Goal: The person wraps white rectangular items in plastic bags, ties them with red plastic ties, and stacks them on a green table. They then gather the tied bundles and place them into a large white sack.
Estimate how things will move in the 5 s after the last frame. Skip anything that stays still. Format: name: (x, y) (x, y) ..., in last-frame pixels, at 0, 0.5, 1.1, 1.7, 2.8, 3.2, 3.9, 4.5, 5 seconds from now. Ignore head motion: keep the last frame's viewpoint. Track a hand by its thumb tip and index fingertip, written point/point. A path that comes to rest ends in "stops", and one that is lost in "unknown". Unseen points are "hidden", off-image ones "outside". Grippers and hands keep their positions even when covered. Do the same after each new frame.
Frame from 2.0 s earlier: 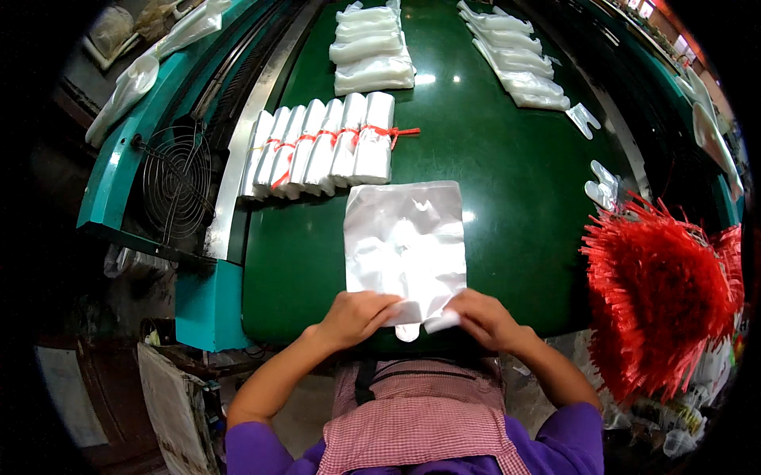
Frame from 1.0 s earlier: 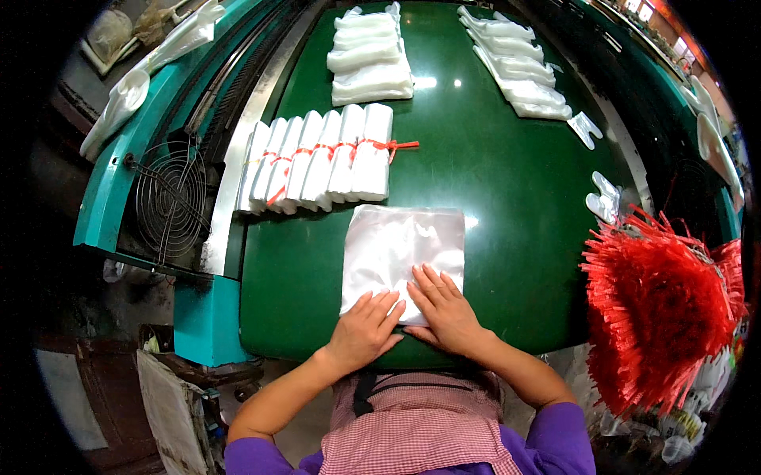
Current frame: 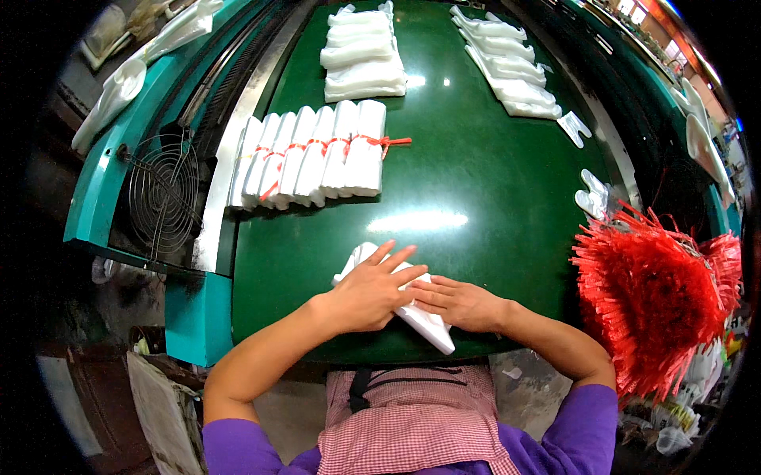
stack of white plastic bags: (402, 297) (404, 306) (415, 325) (363, 288) (393, 298) (387, 321) (377, 145) (379, 141) (383, 139)
stack of white plastic bags: (533, 109) (533, 109) (533, 109) (533, 109) (533, 109) (533, 109) (533, 109) (489, 170) (403, 153)
red plastic tie: hidden hidden hidden (354, 206) (394, 295) (382, 302) (388, 144) (388, 137) (392, 136)
left hand: (393, 308)/(407, 295) (373, 328)/(379, 309) (406, 331)/(406, 309) (355, 294)/(354, 273) (398, 325)/(394, 319) (355, 257)/(348, 260) (382, 196)/(386, 176) (379, 190)/(385, 163) (380, 261)/(399, 271)
right hand: (441, 315)/(414, 302) (427, 332)/(432, 314) (588, 221)/(581, 215) (434, 367)/(436, 360) (397, 308)/(389, 297) (402, 344)/(400, 328) (479, 137)/(482, 128) (472, 225)/(469, 216) (439, 205)/(462, 119)

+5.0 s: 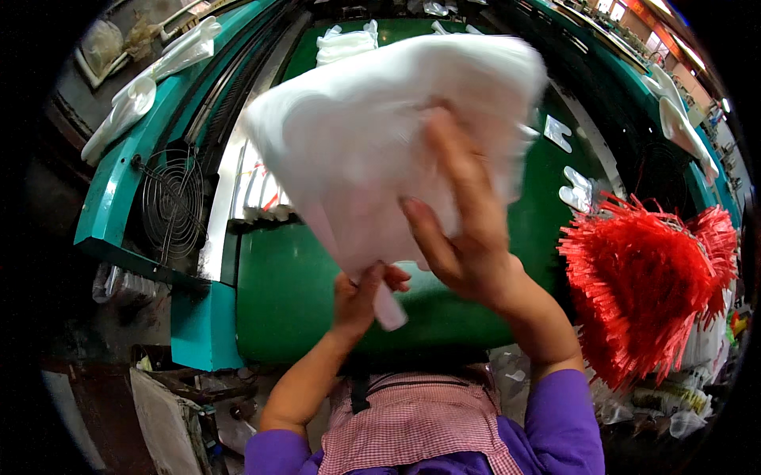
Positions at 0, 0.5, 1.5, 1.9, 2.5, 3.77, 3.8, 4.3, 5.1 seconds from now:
stack of white plastic bags: (386, 154) (374, 257) (373, 258) (365, 248) (365, 239) (396, 298) (399, 298) (413, 331) (388, 315)
left hand: (375, 261)/(394, 270) (328, 346)/(332, 325) (370, 343)/(382, 330) (369, 278)/(371, 272) (361, 283)/(363, 271) (362, 299)/(363, 285) (364, 295)/(364, 281) (394, 346)/(396, 324) (394, 322)/(404, 301)
right hand: (421, 198)/(432, 121) (446, 362)/(428, 312) (395, 319)/(387, 299) (382, 297)/(372, 260) (421, 299)/(414, 286) (409, 291)/(414, 283) (409, 285)/(413, 278) (567, 228)/(557, 223) (416, 326)/(406, 322)

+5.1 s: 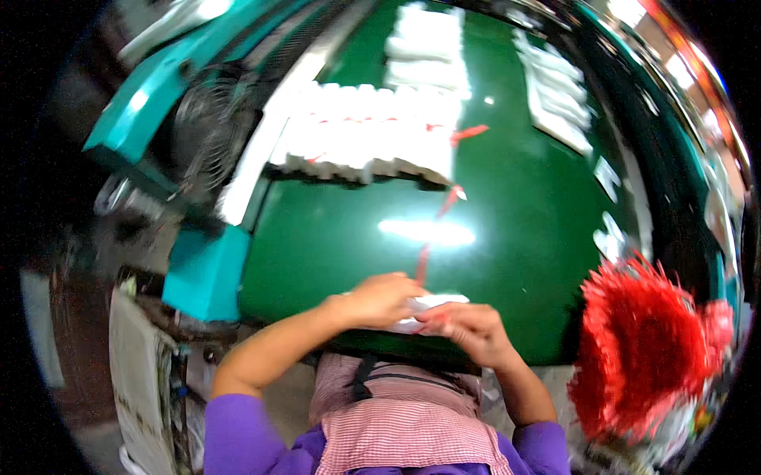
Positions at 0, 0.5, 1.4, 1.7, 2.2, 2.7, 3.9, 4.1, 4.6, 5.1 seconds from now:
stack of white plastic bags: (419, 312) (418, 304) (402, 274) (434, 219) (446, 133) (443, 133) (455, 137) stops
stack of white plastic bags: (560, 128) (560, 128) (560, 128) (560, 128) (560, 128) (535, 170) (461, 265) (464, 259) (457, 251) (461, 240)
red plastic tie: (424, 261) (410, 253) (391, 267) (423, 196) (452, 138) (450, 136) (465, 135) stops
left hand: (409, 316)/(425, 298) (425, 284)/(425, 284) (393, 245)/(388, 244) (383, 203)/(396, 204) (431, 183)/(440, 171) (430, 176)/(440, 159) (367, 319)/(379, 318) (413, 298)/(417, 289) (417, 312)/(435, 305) (431, 294)/(441, 275)
right hand: (440, 330)/(430, 323) (433, 319)/(424, 315) (420, 304)/(404, 268) (455, 238)/(461, 207) (508, 147)/(512, 137) (509, 210)/(509, 203) (472, 361)/(467, 345) (472, 338)/(470, 329) (440, 285)/(453, 251) (434, 301)/(451, 261)

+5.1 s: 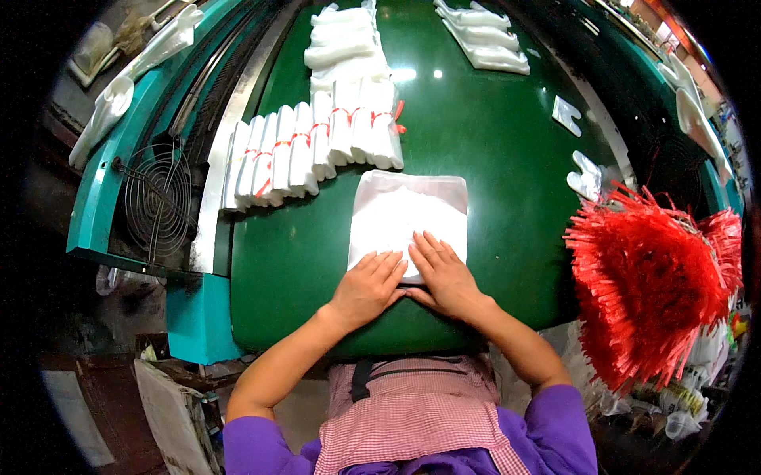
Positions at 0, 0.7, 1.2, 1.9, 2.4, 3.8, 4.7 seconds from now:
stack of white plastic bags: (409, 226) (396, 299) (404, 298) (425, 308) (368, 333) (379, 295) (399, 122)
red plastic tie: hidden hidden hidden hidden (476, 270) (425, 312) (417, 127)
left hand: (402, 285)/(405, 264) (374, 317)/(383, 310) (391, 317)/(397, 301) (403, 315)/(402, 291) (351, 337)/(365, 328) (400, 317)/(399, 314) (344, 129)/(300, 112)
right hand: (411, 290)/(414, 247) (438, 318)/(413, 312) (451, 321)/(443, 288) (548, 240)/(535, 237) (372, 367)/(373, 365) (404, 293)/(395, 289) (371, 117)/(407, 86)

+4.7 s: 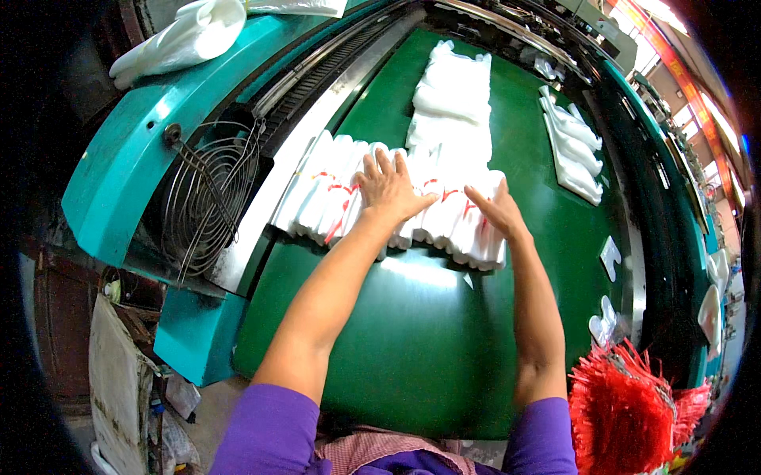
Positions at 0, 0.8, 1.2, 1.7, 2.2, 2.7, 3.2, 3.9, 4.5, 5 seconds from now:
stack of white plastic bags: (449, 208) (437, 219) (444, 230) (435, 265) hidden hidden hidden hidden hidden hidden
stack of white plastic bags: (470, 216) (454, 227) (460, 237) (447, 273) hidden hidden hidden hidden hidden hidden
stack of white plastic bags: (490, 222) (470, 235) (470, 243) (459, 276) hidden hidden hidden hidden hidden hidden
red plastic tie: (487, 217) (489, 223) (488, 223) (476, 252) (449, 223) (468, 261) hidden hidden hidden hidden
row of tied white bag bundles: (386, 199) (388, 213) (393, 226) (391, 262) (379, 236) (389, 240) stops
left hand: (432, 198)/(395, 153) (352, 187)/(323, 148) (351, 208)/(328, 170) (372, 245)/(346, 205) (327, 201)/(316, 174) (315, 249)/(312, 229) (316, 391)/(301, 368) (267, 445)/(259, 441) outside outside
right hand: (462, 197)/(502, 179) (436, 230)/(474, 196) (438, 237)/(471, 200) (421, 268)/(463, 235) (386, 234)/(427, 211) (419, 381)/(448, 344) (454, 403)/(472, 377) (292, 387)/(278, 369) (147, 423)/(145, 417) (131, 456)/(124, 452)

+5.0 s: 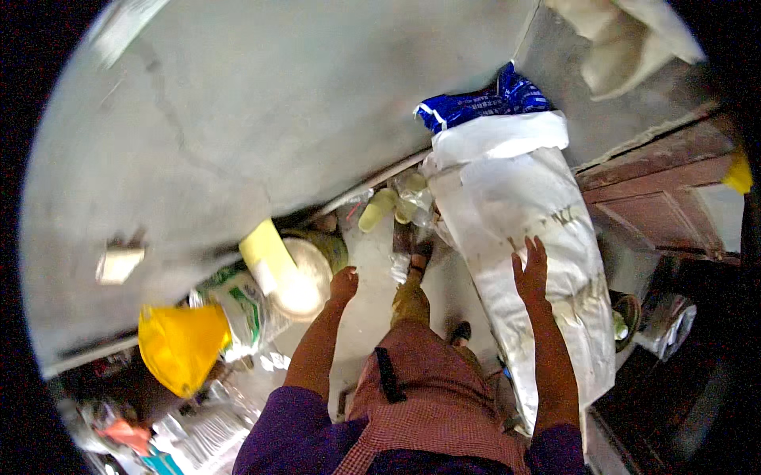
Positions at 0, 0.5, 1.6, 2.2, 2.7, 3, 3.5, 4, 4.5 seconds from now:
white and orange sack: hidden hidden (396, 179) (357, 203) (329, 205) (506, 322) (548, 408) (560, 402) (556, 413)
white bag bundle with yellow label: hidden hidden hidden hidden hidden (511, 311) (545, 352) (566, 379) (538, 368)
left hand: (356, 274)/(354, 268) (421, 176)/(422, 172) (383, 193)/(379, 186) (282, 204)/(287, 191) (276, 312)/(265, 315) (434, 412)/(447, 409) (533, 375)/(565, 370) (580, 334)/(605, 328) (569, 365)/(589, 362)
right hand: (515, 256)/(528, 237) (499, 225)/(518, 210) (502, 230)/(517, 216) (498, 221)/(513, 205) (460, 286)/(467, 266) (545, 391)/(573, 336) (555, 445)/(583, 422) (537, 455)/(557, 439) (521, 378)/(546, 365)

